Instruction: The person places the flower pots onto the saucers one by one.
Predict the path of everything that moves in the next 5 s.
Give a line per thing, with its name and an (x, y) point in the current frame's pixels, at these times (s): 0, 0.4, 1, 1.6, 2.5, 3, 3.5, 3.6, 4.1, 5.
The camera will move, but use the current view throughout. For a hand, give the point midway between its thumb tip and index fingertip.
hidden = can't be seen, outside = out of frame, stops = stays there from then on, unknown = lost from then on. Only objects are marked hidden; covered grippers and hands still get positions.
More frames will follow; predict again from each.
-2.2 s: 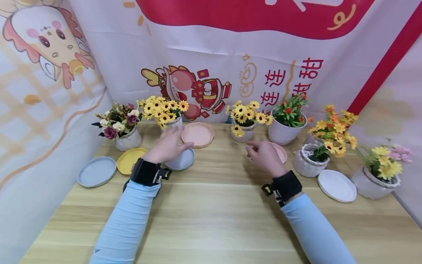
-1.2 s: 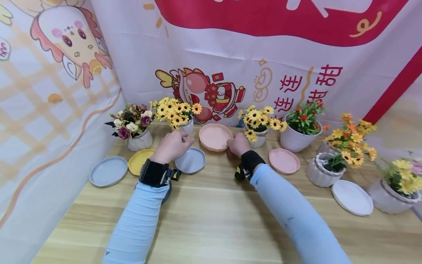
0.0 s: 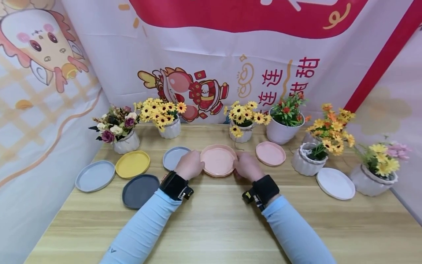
large peach saucer: (218, 160) (212, 160) (209, 158) (209, 158) (208, 159) (208, 158) (209, 158) (209, 158) (208, 158) (207, 166)
smooth white pot with green leaves and red flowers: (286, 123) (286, 123) (286, 123) (286, 123) (286, 119) (287, 111) (278, 120) (274, 123) (243, 130) (206, 138)
left hand: (199, 163) (192, 164) (190, 160) (190, 158) (189, 162) (190, 162) (190, 161) (189, 160) stops
right hand: (230, 160) (223, 158) (223, 153) (280, 131) (296, 121) (297, 116) (293, 126) (289, 126) (258, 133) (219, 138)

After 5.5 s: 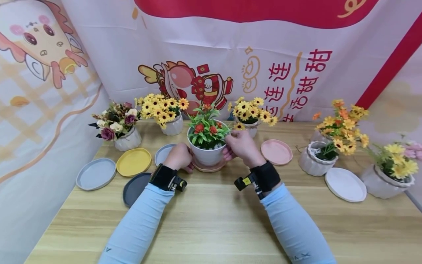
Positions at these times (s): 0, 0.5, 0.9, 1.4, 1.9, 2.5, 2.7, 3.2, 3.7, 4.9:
small pink saucer: (276, 152) (276, 152) (276, 152) (276, 152) (276, 152) (276, 152) (276, 155) (277, 155) (274, 155) (261, 159)
left hand: (189, 157) (189, 158) (189, 158) (189, 158) (189, 158) (188, 157) (184, 151) (165, 127) (188, 135) (243, 159)
right hand: (221, 141) (222, 133) (221, 133) (227, 128) (246, 122) (284, 149) (283, 156) (284, 161) (281, 158) (266, 156)

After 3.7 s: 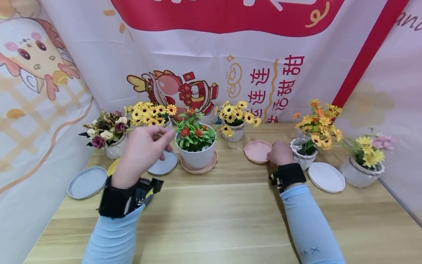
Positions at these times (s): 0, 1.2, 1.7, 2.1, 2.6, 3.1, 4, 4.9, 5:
small pink saucer: (258, 152) (246, 157) (240, 159) (239, 158) (237, 159) stops
small white pot of yellow daisies: (233, 120) (233, 120) (233, 120) (233, 120) (233, 120) (233, 122) (233, 121) (252, 133) (251, 134)
left hand: (175, 136) (231, 159) (227, 162) stops
right hand: (267, 156) (252, 155) (246, 157) (246, 156) (245, 131) (239, 125) (238, 121) (255, 132) (254, 134)

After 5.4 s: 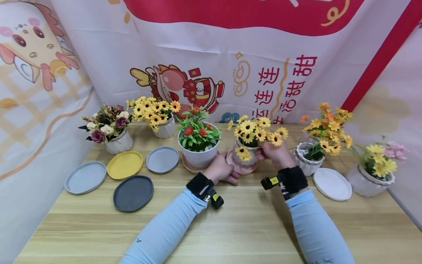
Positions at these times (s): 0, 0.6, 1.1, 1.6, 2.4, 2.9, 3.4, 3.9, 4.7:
white saucer: (332, 184) (332, 184) (332, 184) (332, 184) (332, 184) (332, 184) (336, 187) (339, 196) (286, 182)
left hand: (229, 161) (232, 160) (234, 159) (233, 160) (223, 164) (230, 192) (245, 195) (248, 198) (257, 181)
right hand: (253, 142) (249, 145) (249, 144) (249, 145) (294, 158) (346, 192) (346, 196) (350, 204) (296, 179)

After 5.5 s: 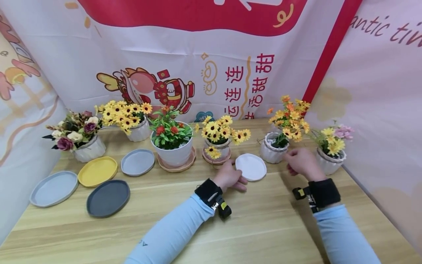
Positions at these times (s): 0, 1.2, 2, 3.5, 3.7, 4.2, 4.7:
ribbed white pot with yellow-orange flowers: (275, 146) (279, 140) (263, 146) (257, 149) (257, 149) (257, 149) (253, 148)
left hand: (235, 167) (237, 163) (239, 161) (242, 159) (242, 159) (242, 161) (251, 167)
right hand: (280, 159) (285, 140) (270, 142) (264, 144) (264, 144) (265, 145) (277, 132)

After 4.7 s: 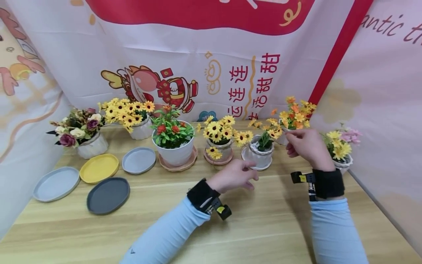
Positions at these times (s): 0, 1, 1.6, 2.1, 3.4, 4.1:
dark grey saucer: (108, 196) (108, 196) (107, 193) (116, 191) (207, 187) (210, 188)
left hand: (252, 168) (91, 172) (88, 193) (95, 191) (187, 181) (191, 183)
right hand: (281, 134) (230, 150) (189, 183) (172, 188) (217, 178) (220, 182)

